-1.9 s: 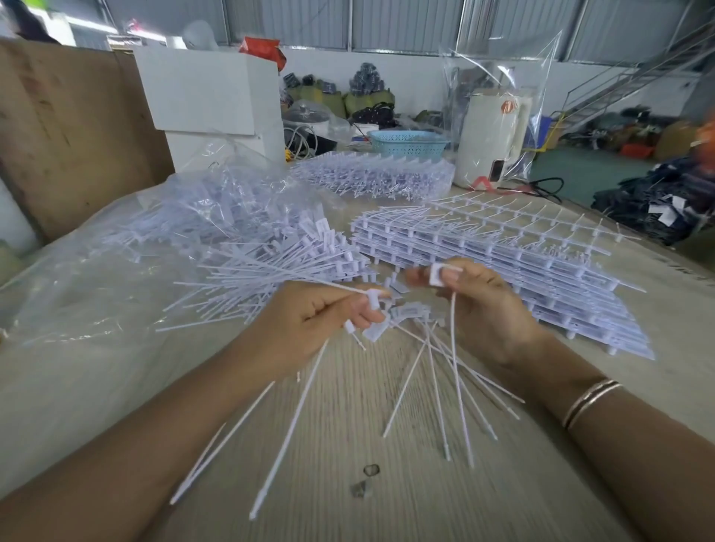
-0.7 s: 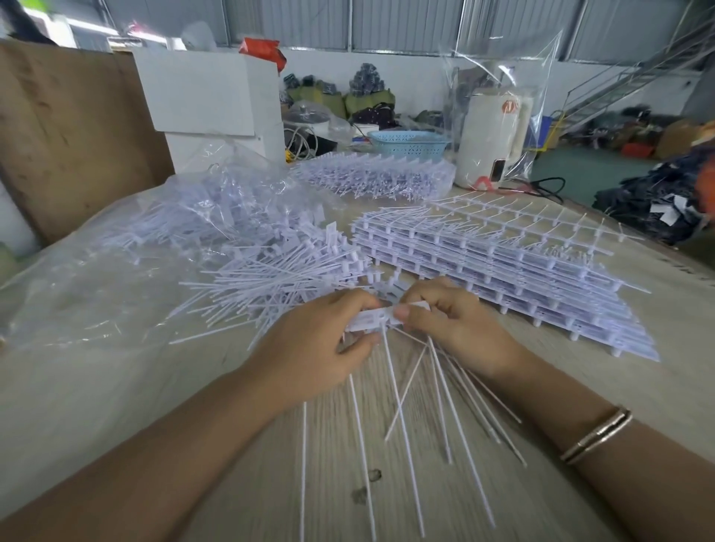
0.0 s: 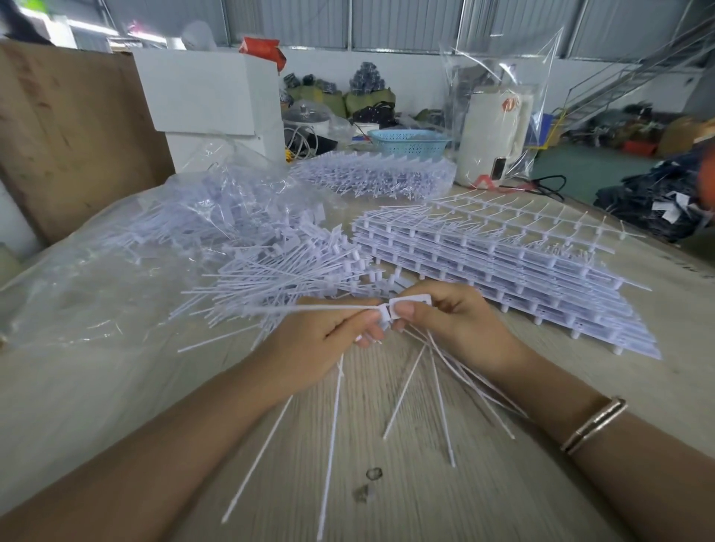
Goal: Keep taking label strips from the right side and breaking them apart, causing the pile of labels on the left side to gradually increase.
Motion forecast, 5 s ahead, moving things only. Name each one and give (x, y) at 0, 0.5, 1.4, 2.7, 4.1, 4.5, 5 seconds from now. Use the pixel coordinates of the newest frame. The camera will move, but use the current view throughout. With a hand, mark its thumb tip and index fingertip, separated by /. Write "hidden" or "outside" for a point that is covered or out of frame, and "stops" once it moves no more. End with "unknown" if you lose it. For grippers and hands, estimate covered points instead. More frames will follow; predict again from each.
white plastic label strip: (366, 322) (363, 333) (384, 314) (388, 348) (388, 312) (390, 304) (388, 309)
white plastic label tie: (432, 338) (443, 348) hidden hidden hidden hidden hidden
left hand: (376, 307)/(389, 328) (386, 343)/(387, 312) (381, 326)/(379, 313) (398, 324)/(413, 328) (380, 326)/(385, 299) (372, 309)/(388, 287) (382, 305)/(407, 297)
right hand: (396, 305)/(387, 311) (399, 310)/(394, 295) (389, 319)/(385, 323) (421, 310)/(434, 324) (400, 297)/(389, 322) (387, 307)/(380, 314) (409, 306)/(393, 313)

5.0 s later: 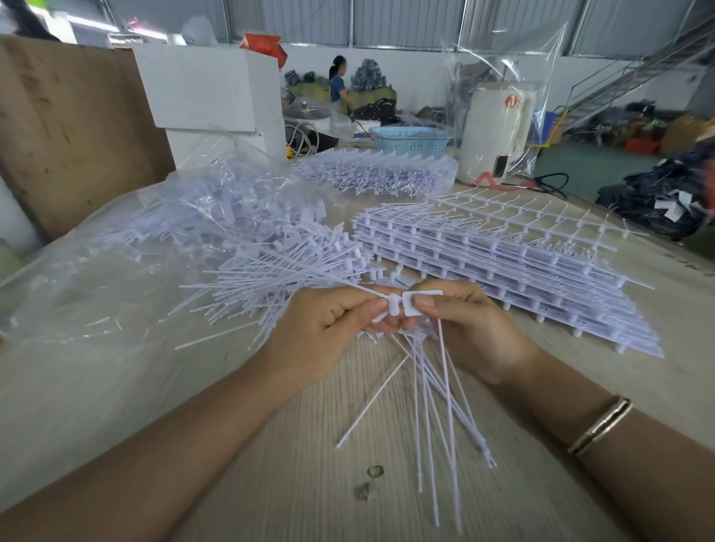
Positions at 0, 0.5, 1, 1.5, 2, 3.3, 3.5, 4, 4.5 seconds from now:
white plastic label strip: (388, 306) (379, 295) hidden hidden hidden hidden hidden hidden hidden
white plastic label strip: hidden hidden hidden hidden hidden hidden hidden (491, 225) (457, 210)
bunch of white plastic labels: (418, 353) (418, 353) (406, 335) (381, 335) (371, 332) (345, 293) (334, 284) (334, 284) hidden
white plastic label tie: (442, 341) (444, 326) hidden hidden hidden hidden hidden hidden hidden
left hand: (382, 302)/(407, 294) (380, 299)/(392, 263) (398, 321)/(336, 363) (416, 358)/(372, 335) (343, 344)/(347, 327) (365, 309)/(380, 282) (411, 377)/(432, 360) (410, 373)/(435, 357) (390, 214)/(413, 232)
right hand: (409, 303)/(392, 310) (403, 282)/(414, 294) (451, 315)/(479, 360) (396, 351)/(391, 366) (436, 294)/(410, 300) (437, 286)/(414, 291) (448, 260)/(426, 261) (474, 213)/(457, 204) (446, 198)/(419, 183)

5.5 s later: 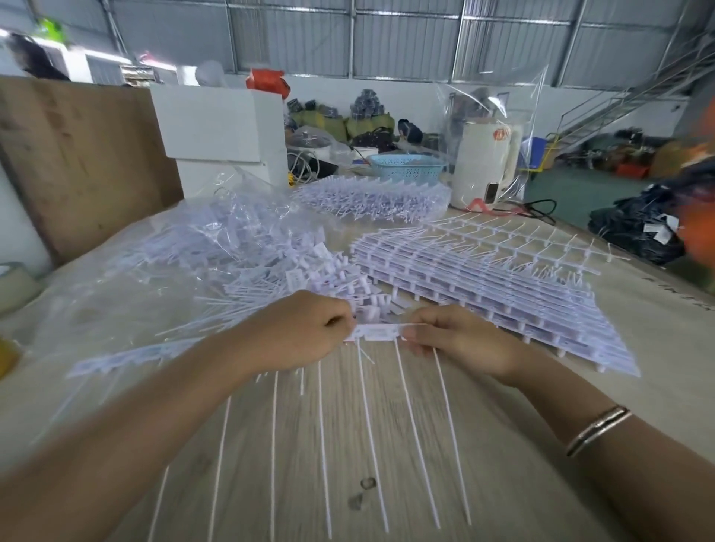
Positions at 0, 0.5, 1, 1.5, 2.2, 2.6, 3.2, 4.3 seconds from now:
white plastic label strip: (263, 344) (245, 359) (237, 364) (221, 367) (224, 365) (230, 361) stops
white plastic label tie: hidden hidden hidden (441, 391) (445, 400) (438, 411) stops
white plastic label tie: hidden hidden hidden hidden hidden hidden (425, 332) (459, 394)
left hand: (355, 317)/(340, 344) (389, 358)/(385, 349) (380, 364)/(376, 358) (379, 379)/(369, 366) (390, 371)/(387, 329) (371, 352)/(370, 346) (368, 362)/(368, 355) (343, 354)/(358, 347)
right hand: (395, 328)/(406, 352) (390, 360)/(388, 348) (384, 358)/(381, 349) (389, 345)/(388, 362) (407, 361)/(388, 357) (394, 348)/(374, 332) (395, 334)/(403, 360) (444, 345)/(407, 345)

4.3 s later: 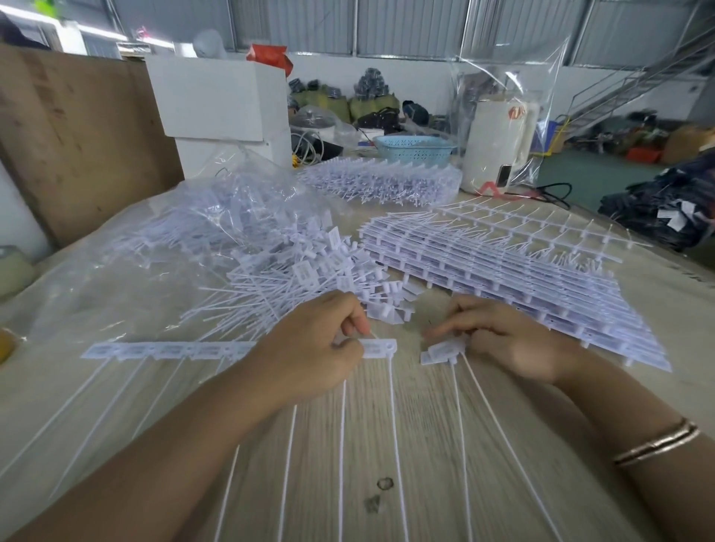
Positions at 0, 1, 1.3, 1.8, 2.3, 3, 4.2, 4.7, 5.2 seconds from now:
white plastic label strip: (240, 351) (267, 353) (258, 355) (256, 351) (258, 357) (284, 353) (271, 349) (306, 348) (312, 343)
white plastic label tie: (478, 386) (488, 402) (488, 402) (488, 402) (488, 402) (488, 402) (488, 402) hidden hidden
white plastic label tie: hidden (436, 326) (439, 316) (490, 347) (491, 401) (496, 411) (496, 411) hidden hidden
white plastic label tie: hidden hidden hidden hidden hidden (433, 367) (478, 386) hidden hidden
left hand: (354, 342)/(369, 336) (381, 348)/(371, 351) (392, 354)/(377, 359) (385, 359)/(382, 364) (337, 375)/(344, 370) (381, 362)/(386, 345) (390, 350)/(389, 318) (394, 340)/(385, 324) (371, 342)/(379, 324)
right hand: (460, 334)/(421, 333) (404, 338)/(393, 334) (416, 328)/(422, 346) (465, 324)/(443, 314) (460, 344)/(436, 338) (395, 349)/(395, 341) (460, 338)/(423, 325) (408, 323)/(388, 319) (416, 318)/(402, 307)

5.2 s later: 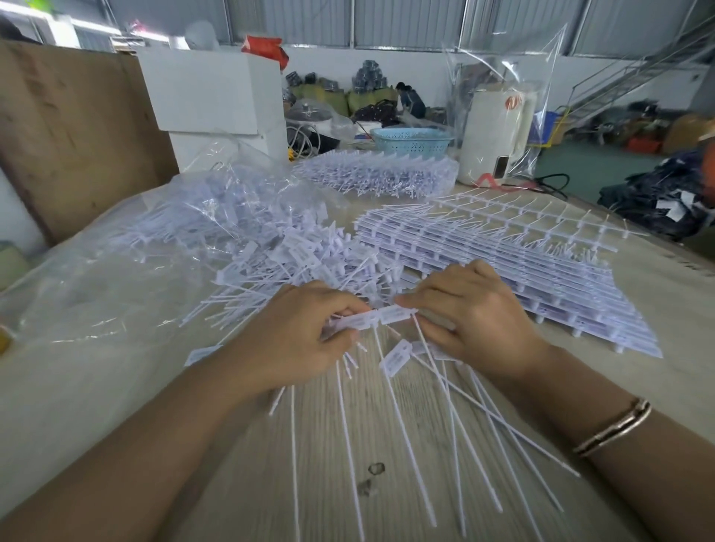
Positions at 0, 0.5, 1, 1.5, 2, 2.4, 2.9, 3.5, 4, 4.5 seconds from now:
white plastic label strip: (307, 334) (286, 340) (282, 340) (292, 340) (299, 316) (307, 296) (310, 347) (335, 331) (318, 325) (330, 327)
white plastic label tie: hidden (429, 310) (529, 241) (491, 340) (448, 340) (454, 346) (448, 374) (448, 385) stops
white plastic label tie: hidden hidden hidden hidden hidden hidden hidden (466, 363) (439, 313) (489, 272)
left hand: (366, 333)/(374, 315) (373, 348)/(381, 329) (365, 355)/(378, 333) (373, 341)/(382, 325) (370, 304)/(378, 286) (361, 278)/(373, 250) (384, 323)/(402, 299) (378, 332)/(388, 318) stops
right hand: (410, 308)/(397, 298) (392, 323)/(400, 340) (472, 264)/(471, 293) (442, 328)/(411, 300) (434, 328)/(416, 337) (454, 312)/(441, 299) (411, 331)/(394, 291) (410, 311)/(396, 301) (399, 317)/(392, 321) (448, 268)/(436, 282)

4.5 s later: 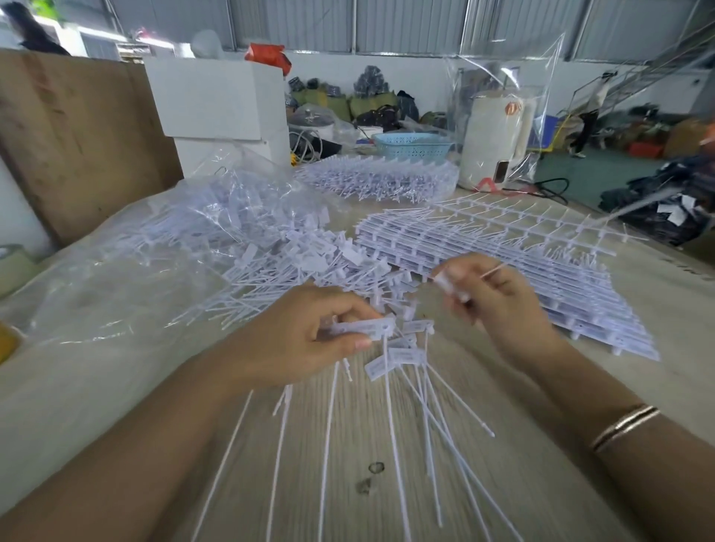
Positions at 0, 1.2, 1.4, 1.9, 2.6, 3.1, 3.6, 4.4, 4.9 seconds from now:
white plastic label strip: (330, 327) (348, 323) (352, 327) (343, 327) (345, 321) (367, 312) (367, 321) (360, 327) (378, 316)
white plastic label tie: hidden hidden (449, 367) (439, 306) (415, 361) hidden hidden hidden hidden
white plastic label tie: hidden hidden hidden hidden hidden hidden (467, 354) (459, 292) hidden
left hand: (375, 337)/(390, 321) (379, 318)/(380, 329) (381, 329)/(387, 328) (389, 337)/(392, 325) (383, 318)/(390, 300) (393, 318)/(392, 300) (390, 327)/(381, 318) (384, 336)/(381, 333) (344, 320)/(382, 305)
right hand: (446, 269)/(434, 283) (397, 323)/(393, 302) (399, 318)/(394, 307) (402, 308)/(411, 327) (419, 328)/(386, 302) (406, 305)/(394, 293) (400, 315)/(393, 302) (403, 312)/(405, 340) (410, 315)/(392, 275)

